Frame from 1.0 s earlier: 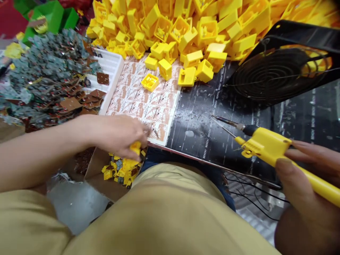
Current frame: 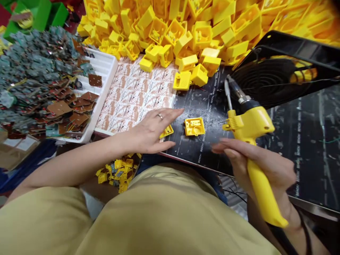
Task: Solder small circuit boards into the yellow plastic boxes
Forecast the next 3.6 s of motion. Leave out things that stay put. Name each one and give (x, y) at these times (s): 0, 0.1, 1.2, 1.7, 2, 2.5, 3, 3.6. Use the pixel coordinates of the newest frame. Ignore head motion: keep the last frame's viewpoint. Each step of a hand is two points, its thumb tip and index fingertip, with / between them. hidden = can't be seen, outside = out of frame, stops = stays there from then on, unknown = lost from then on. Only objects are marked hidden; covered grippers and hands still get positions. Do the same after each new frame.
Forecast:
yellow soldering gun: (251, 125) (248, 123) (204, 117) (188, 114) (184, 114) (187, 113) (194, 112) (199, 117)
yellow plastic box: (167, 131) (165, 129) (176, 128) (174, 129) (173, 127) (173, 128) (175, 128) (181, 137)
yellow plastic box: (194, 126) (194, 126) (188, 141) hidden hidden hidden hidden hidden
small brown circuit board: hidden hidden hidden hidden (46, 33) (133, 77) outside (151, 118)
left hand: (175, 143)/(186, 114) (168, 142)/(180, 114) (109, 85)/(103, 72) (98, 82)/(95, 80) (49, 27)/(47, 36) (129, 72)/(128, 76) outside/(134, 28) (151, 112)/(149, 118)
right hand: (219, 148)/(216, 141) (213, 146)/(214, 138) (182, 146)/(187, 132) (175, 136)/(175, 126) (173, 135)/(173, 127) (173, 135)/(174, 126) (174, 135)/(177, 125) (183, 143)/(182, 132)

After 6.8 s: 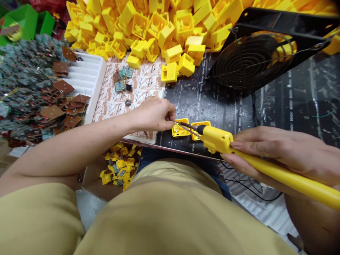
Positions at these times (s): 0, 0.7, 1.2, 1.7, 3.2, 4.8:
yellow soldering gun: (218, 140) (230, 138) (229, 111) (196, 105) hidden hidden
left hand: (168, 123)/(169, 125) (169, 123)/(169, 125) (152, 107)/(145, 108) (150, 109)/(152, 111) (163, 126)/(163, 130) (175, 134)/(183, 116)
right hand: (226, 153)/(232, 153) (241, 158)/(244, 142) (205, 140)/(203, 131) (181, 130)/(177, 123) unknown

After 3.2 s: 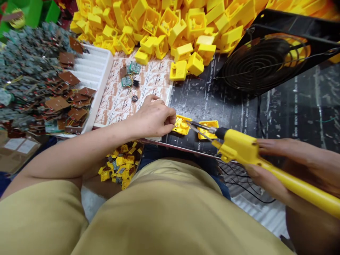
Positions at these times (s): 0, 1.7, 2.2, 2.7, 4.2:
yellow soldering gun: hidden hidden hidden (231, 109) (211, 139)
yellow plastic box: (208, 130) (208, 130) (203, 129) (197, 129) (174, 126)
left hand: (170, 124)/(169, 128) (182, 131)/(191, 114) (118, 94)/(130, 89) (142, 99)/(140, 100) (163, 122)/(164, 122)

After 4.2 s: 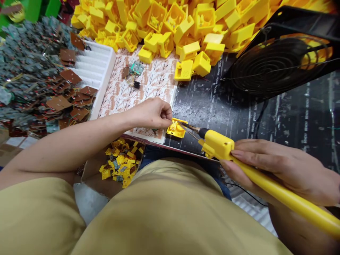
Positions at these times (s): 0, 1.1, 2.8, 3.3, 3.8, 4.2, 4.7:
yellow soldering gun: (218, 145) (228, 144) (261, 125) (260, 85) (259, 47) (208, 46) (242, 106)
yellow plastic box: (183, 71) (183, 71) (183, 71) (183, 71) (183, 71) (183, 83) (164, 113)
left hand: (167, 124)/(168, 124) (167, 127)/(167, 128) (165, 128)/(166, 129) (177, 127)/(179, 115) (164, 112)/(173, 97) (183, 98)/(187, 81) (165, 114)/(167, 105)
right hand: (220, 163)/(224, 162) (234, 154)/(256, 131) (288, 144)/(291, 110) unknown

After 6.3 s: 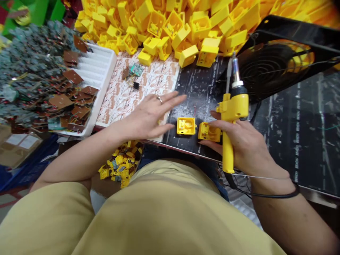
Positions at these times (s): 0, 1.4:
yellow soldering gun: (233, 108) (223, 107)
yellow plastic box: (209, 132) (191, 128)
small green circuit board: (135, 70) (126, 51)
left hand: (168, 125)/(183, 100) (125, 40)/(129, 31)
right hand: (204, 140)/(208, 125) (193, 135)/(196, 116)

